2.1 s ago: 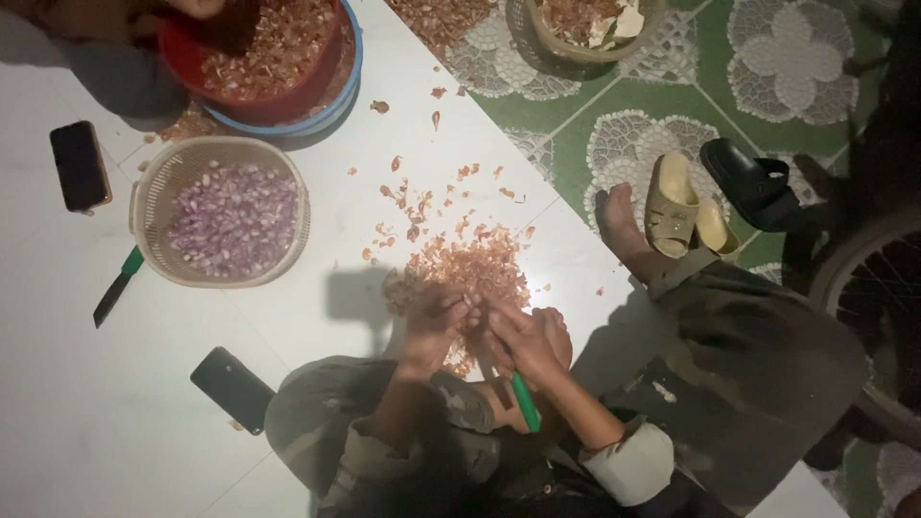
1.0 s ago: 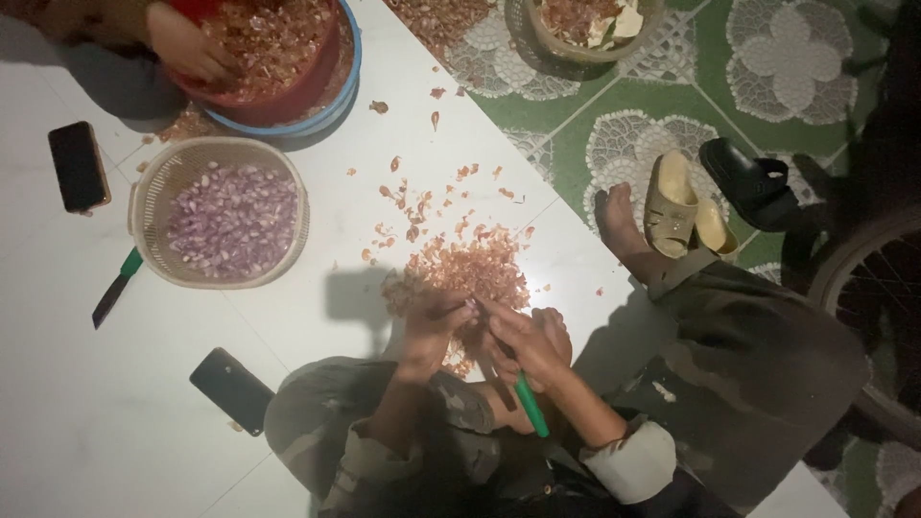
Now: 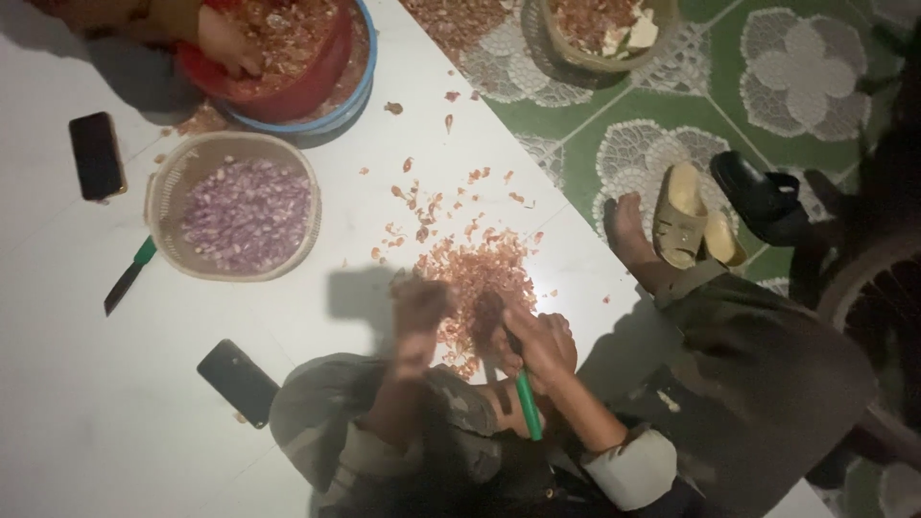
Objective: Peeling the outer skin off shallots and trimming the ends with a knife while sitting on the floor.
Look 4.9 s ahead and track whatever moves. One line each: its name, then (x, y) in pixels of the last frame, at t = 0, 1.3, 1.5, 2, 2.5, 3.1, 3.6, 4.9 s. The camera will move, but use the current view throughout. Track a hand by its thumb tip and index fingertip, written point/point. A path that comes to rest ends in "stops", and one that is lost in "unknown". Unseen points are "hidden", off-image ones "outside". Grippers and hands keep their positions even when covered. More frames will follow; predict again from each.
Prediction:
left hand: (420, 323)/(447, 297) (424, 312)/(444, 269) (468, 306)/(470, 303) (468, 297)/(473, 296) (470, 281)/(474, 276) (475, 292)/(472, 286) (492, 297)/(487, 291) (482, 306)/(481, 299)
right hand: (500, 309)/(489, 324) (497, 313)/(495, 298) (491, 311)/(506, 315) (499, 321)/(496, 304) (496, 319)/(488, 301) (493, 319)/(486, 295) (482, 310)/(492, 318) (494, 323)/(487, 298)

